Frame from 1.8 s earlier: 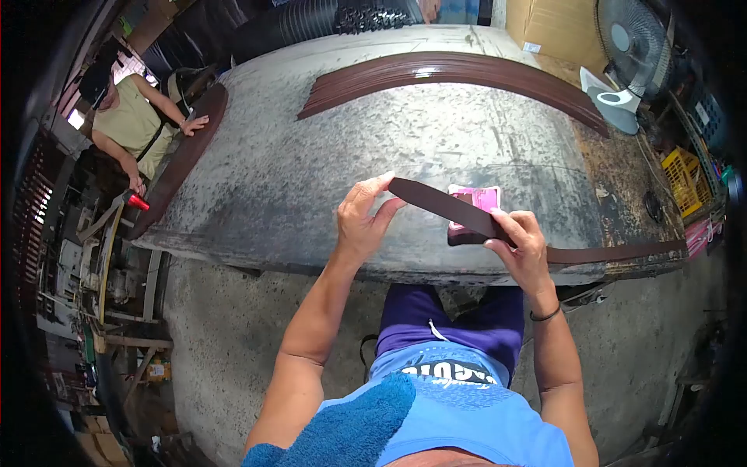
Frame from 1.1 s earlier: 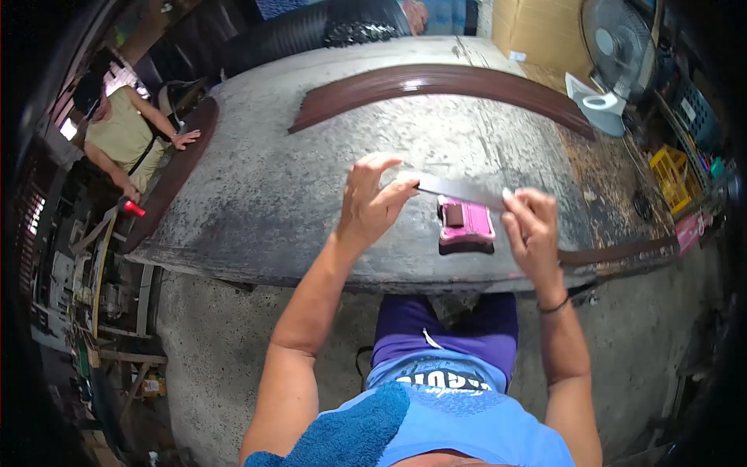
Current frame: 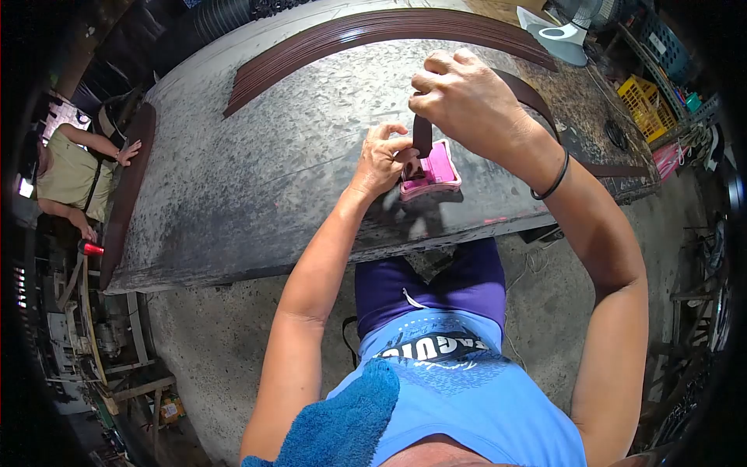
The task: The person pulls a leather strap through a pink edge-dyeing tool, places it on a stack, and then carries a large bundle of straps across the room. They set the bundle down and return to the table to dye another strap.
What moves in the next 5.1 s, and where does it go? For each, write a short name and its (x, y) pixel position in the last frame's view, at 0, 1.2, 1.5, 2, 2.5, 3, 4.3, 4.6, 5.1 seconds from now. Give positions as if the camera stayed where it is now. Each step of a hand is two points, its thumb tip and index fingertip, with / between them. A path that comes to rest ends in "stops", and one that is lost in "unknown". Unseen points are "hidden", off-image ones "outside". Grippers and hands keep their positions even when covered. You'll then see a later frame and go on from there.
long brown leather strap: (532, 96) (523, 102) (528, 98) (545, 99) (552, 109) (557, 113) (568, 121) (564, 122) (543, 115)
left hand: (413, 155)/(418, 145) (400, 160)/(400, 151) (413, 157)/(414, 150) (411, 155)/(413, 146) (407, 157)/(406, 151) (407, 154)/(407, 148) (424, 154)/(423, 150) (418, 157)/(416, 153) (388, 168)/(389, 162)
right hand: (433, 112)/(427, 107) (421, 119)/(417, 114) (436, 117)/(432, 111) (468, 113)/(458, 106) (482, 126)/(472, 120) (488, 125)/(476, 119) (504, 129)/(495, 124) (500, 134)/(490, 129) (474, 149)/(458, 143)

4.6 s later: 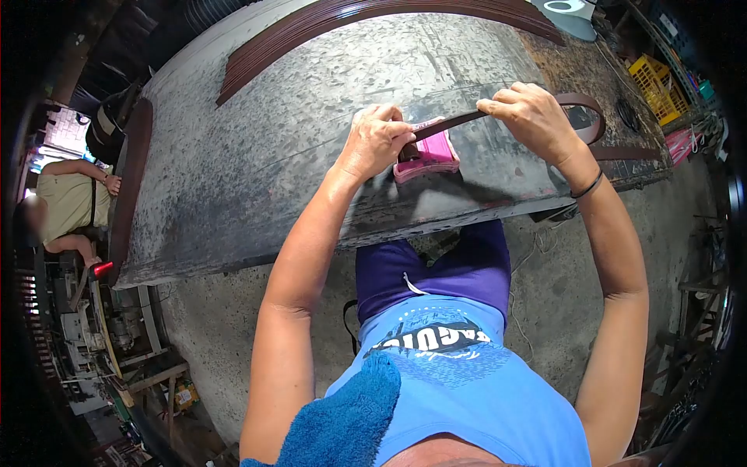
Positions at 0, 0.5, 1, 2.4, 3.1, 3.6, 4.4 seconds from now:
long brown leather strap: (571, 99) (547, 91) (496, 84) (478, 123) (381, 145) (335, 156) (254, 208)
left hand: (411, 137)/(409, 134) (380, 150)/(380, 144) (360, 157)/(353, 146) (359, 154)/(352, 149) (256, 180)/(249, 179) (190, 212)/(186, 211) (131, 305)/(127, 308)
right hand: (499, 112)/(488, 106) (471, 128)/(453, 121) (423, 144)/(404, 131) (417, 150)/(393, 129) (433, 143)/(409, 126) (438, 141)/(413, 125) (439, 134)/(417, 122)

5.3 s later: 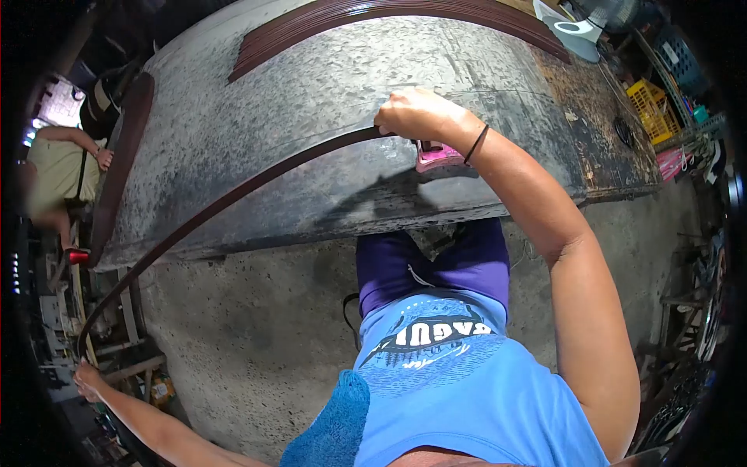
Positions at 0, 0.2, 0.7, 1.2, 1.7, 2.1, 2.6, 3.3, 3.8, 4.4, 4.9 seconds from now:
long brown leather strap: (201, 217) (226, 193) (514, 95) (610, 125) (628, 141) (629, 146) (617, 149) (596, 156) (575, 148) (517, 131) (447, 127)
left hand: (79, 353)/(80, 364) (72, 338)/(72, 346) (269, 142)/(262, 137) (503, 106)/(492, 102) (522, 114)/(512, 109) (520, 120)/(512, 116) (498, 122)/(489, 116) (449, 127)/(443, 123) (397, 133)/(392, 131) (312, 162)/(306, 161) (236, 206)/(233, 201)
right hand: (388, 127)/(395, 122) (443, 103)/(442, 102) (693, 199)/(695, 195) (703, 318)/(701, 324) (701, 325)/(702, 330) (701, 323)/(703, 328) (704, 309)/(705, 316) (703, 282)/(704, 286) (692, 262)/(693, 265) (666, 239)/(669, 234) (636, 204)/(637, 197)

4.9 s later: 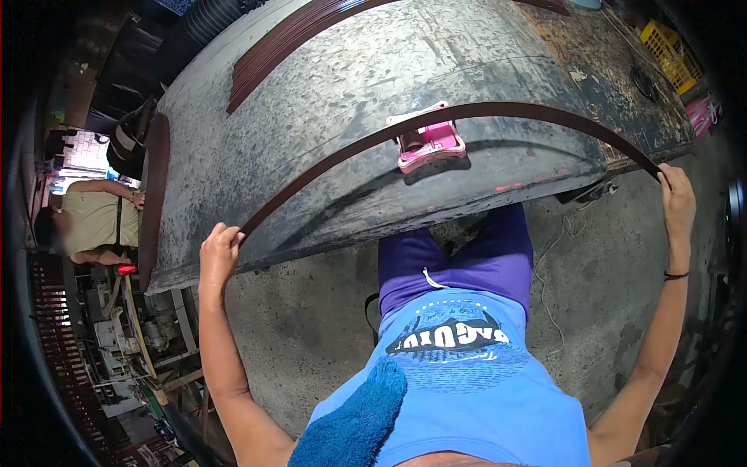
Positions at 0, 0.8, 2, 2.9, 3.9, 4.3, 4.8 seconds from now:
long brown leather strap: (426, 119) (304, 179) (218, 241) (335, 97) (426, 66) (448, 64) (454, 63)
left hand: (240, 235)/(237, 231) (184, 321)/(181, 320) (138, 388)/(137, 388) (105, 174)/(99, 181) (316, 188)/(320, 189) (335, 184)/(333, 189) (338, 184)/(334, 191)
right hand: (664, 175)/(664, 166) (517, 111)/(510, 103) (357, 137)/(354, 132) outside (595, 126)/(600, 119) (621, 133)/(636, 121) (619, 132)/(633, 117)

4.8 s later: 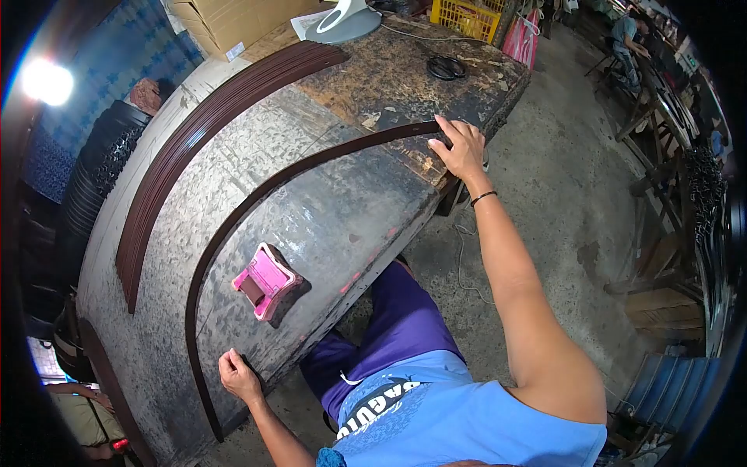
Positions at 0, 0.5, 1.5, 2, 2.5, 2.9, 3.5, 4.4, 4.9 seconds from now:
long brown leather strap: (257, 195) (223, 230) (225, 231) (206, 171) (198, 163) (200, 164) (209, 156) (218, 155) (217, 161)
left hand: (231, 351)/(232, 357) (230, 351)/(230, 352) (192, 375)/(186, 372) (148, 293)/(145, 293) (145, 270)/(141, 269) (144, 266)/(140, 266) (146, 271)/(140, 275) (146, 281)/(139, 284) (144, 280)/(138, 284)
right hand: (433, 143)/(440, 118) (422, 160)/(437, 148) (365, 130)/(326, 116) (320, 79)/(286, 67) (304, 74)/(275, 61) (298, 75)/(269, 61) (311, 77)/(289, 59) (332, 66)/(320, 45) (325, 65)/(307, 49)

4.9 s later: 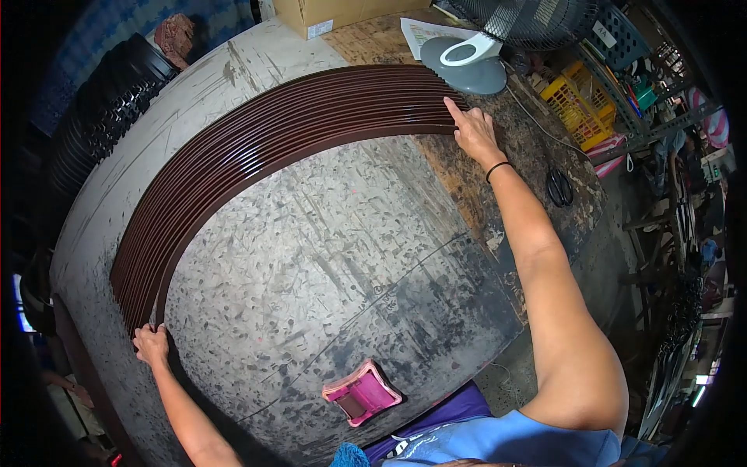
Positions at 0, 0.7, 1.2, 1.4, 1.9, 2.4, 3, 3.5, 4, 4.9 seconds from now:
long brown leather strap: (263, 174) (266, 172) (221, 203) (208, 212) (182, 242) stops
right hand: (459, 133)/(447, 100) (460, 150)/(472, 137) (460, 157)/(473, 142) (460, 159)/(473, 143) (463, 156)/(475, 141) (461, 157)/(474, 142) (470, 209)/(486, 189) unknown

